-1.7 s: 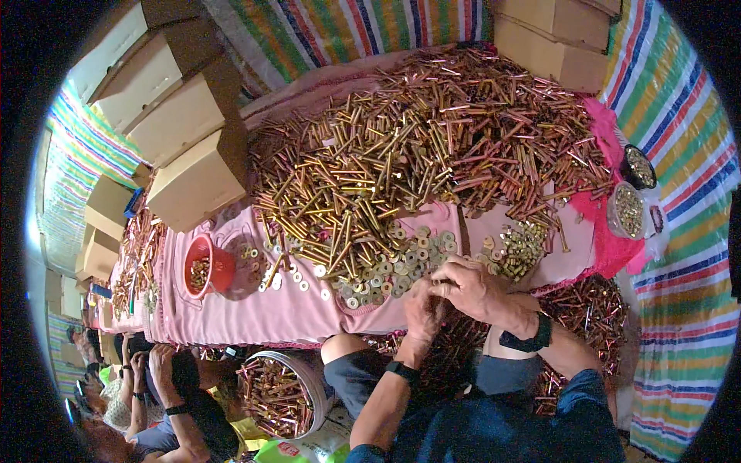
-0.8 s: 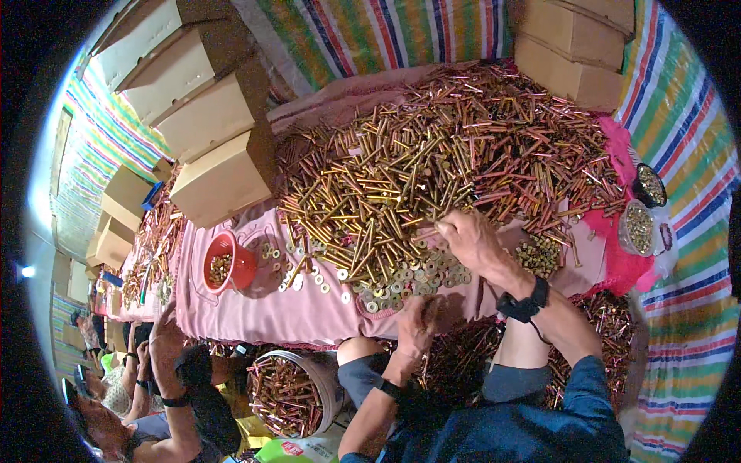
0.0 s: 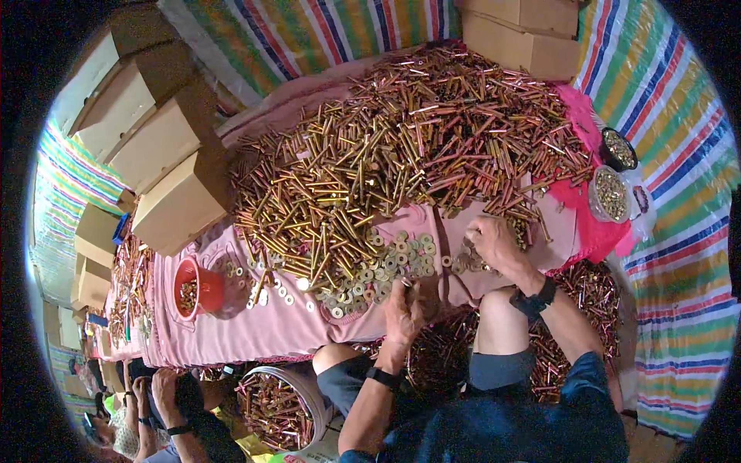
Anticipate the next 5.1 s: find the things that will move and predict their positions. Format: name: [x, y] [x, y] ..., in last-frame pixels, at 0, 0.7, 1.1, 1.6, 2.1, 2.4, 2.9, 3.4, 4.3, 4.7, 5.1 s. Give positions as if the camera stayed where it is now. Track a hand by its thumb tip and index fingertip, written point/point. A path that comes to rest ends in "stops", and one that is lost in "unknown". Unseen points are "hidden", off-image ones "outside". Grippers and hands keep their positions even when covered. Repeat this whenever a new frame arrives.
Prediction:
brass-coloured bolt assembly: [408, 285] [416, 277] [422, 276] [420, 279] [419, 277] [426, 274] [422, 280] [430, 273] [416, 280] [420, 281] [412, 280]
small brass cone nut: hidden [466, 236] [432, 256] [419, 270] [416, 271] [423, 268] hidden hidden hidden hidden hidden
left hand: [416, 287]/[412, 284] [424, 282]/[419, 280] [425, 285]/[420, 283] [423, 289]/[419, 285] [427, 290]/[421, 288] [431, 290]/[425, 284] [433, 283]/[423, 280] [435, 277]/[430, 273] [422, 291]/[413, 278] stops
right hand: [469, 232]/[472, 233] [461, 238]/[469, 235] [430, 256]/[435, 257] [419, 269]/[423, 267] [419, 270]/[421, 265] [424, 270]/[424, 265] [427, 269]/[425, 265] [432, 273]/[428, 265] [424, 284]/[419, 274] [443, 256]/[436, 249] [446, 213]/[443, 208]

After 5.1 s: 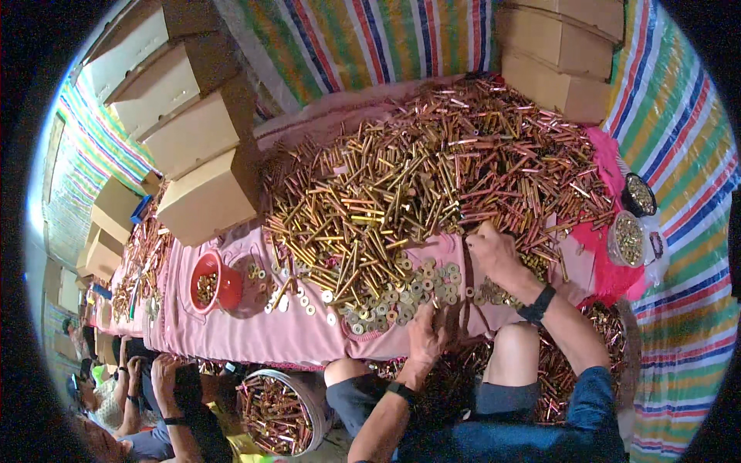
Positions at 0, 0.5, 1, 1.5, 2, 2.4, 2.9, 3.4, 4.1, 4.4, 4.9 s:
copper-coloured metal sleeve: [471, 234] [463, 269] hidden hidden hidden hidden hidden hidden hidden hidden hidden
small brass cone nut: hidden hidden hidden hidden hidden hidden [465, 287] [449, 295] [447, 290] [445, 293] hidden
right hand: [476, 246]/[474, 241] [457, 275]/[457, 262] [436, 311]/[435, 299] [499, 271]/[500, 270] [509, 261]/[514, 261] [500, 258]/[505, 254] [469, 285]/[462, 293] [455, 297]/[448, 292] [453, 297]/[447, 288] [452, 299]/[444, 287] [449, 302]/[445, 291]

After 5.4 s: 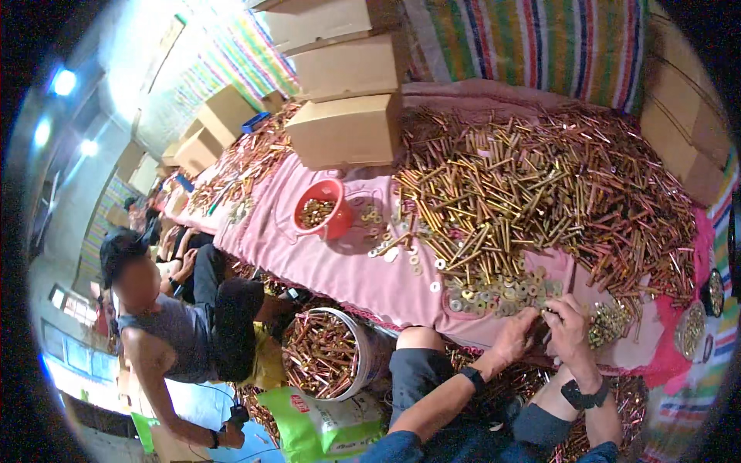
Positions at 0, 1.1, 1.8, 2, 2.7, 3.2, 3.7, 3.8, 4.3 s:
brass-coloured bolt assembly: [542, 315] [540, 313] [537, 315] [538, 314] [541, 317] [537, 321] [518, 331] hidden hidden
left hand: [534, 333]/[540, 315] [530, 332]/[537, 315] [529, 331]/[532, 319] [530, 329]/[534, 319] [533, 330]/[533, 320] [536, 330]/[531, 322] [513, 335]/[508, 328] [473, 312]/[472, 305] [440, 282]/[443, 267]
right hand: [550, 314]/[551, 305] [543, 312]/[552, 306] [541, 315]/[547, 308] [539, 315]/[549, 307] [537, 321]/[551, 314] [542, 322]/[552, 314] [530, 339]/[531, 341] stops

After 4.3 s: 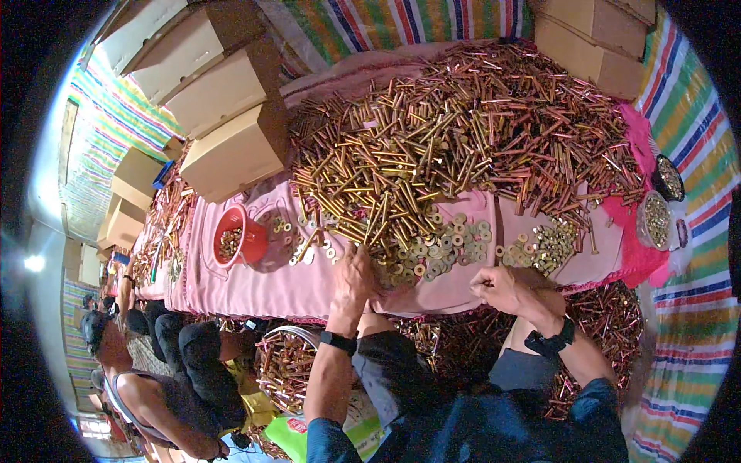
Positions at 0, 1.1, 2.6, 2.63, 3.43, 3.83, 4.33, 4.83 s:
long brass-coloured bolt: hidden [439, 265] [464, 263] [463, 264] [452, 272] [457, 267] [459, 269] [466, 265]
small brass cone nut: hidden hidden hidden hidden hidden [536, 232] [505, 238] [469, 259]
left hand: [364, 266]/[362, 251] [451, 273]/[445, 263] [467, 269]/[468, 263] [467, 269]/[469, 264] [462, 274]/[453, 251] [464, 268]/[461, 262] [464, 273]/[462, 266] [467, 273]/[466, 261]
right hand: [473, 291]/[473, 289] [457, 238]/[461, 240] [514, 225]/[514, 217] [513, 225]/[514, 217] [482, 265]/[478, 259] [536, 232]/[541, 229] [504, 242]/[501, 235] [479, 261]/[471, 251]

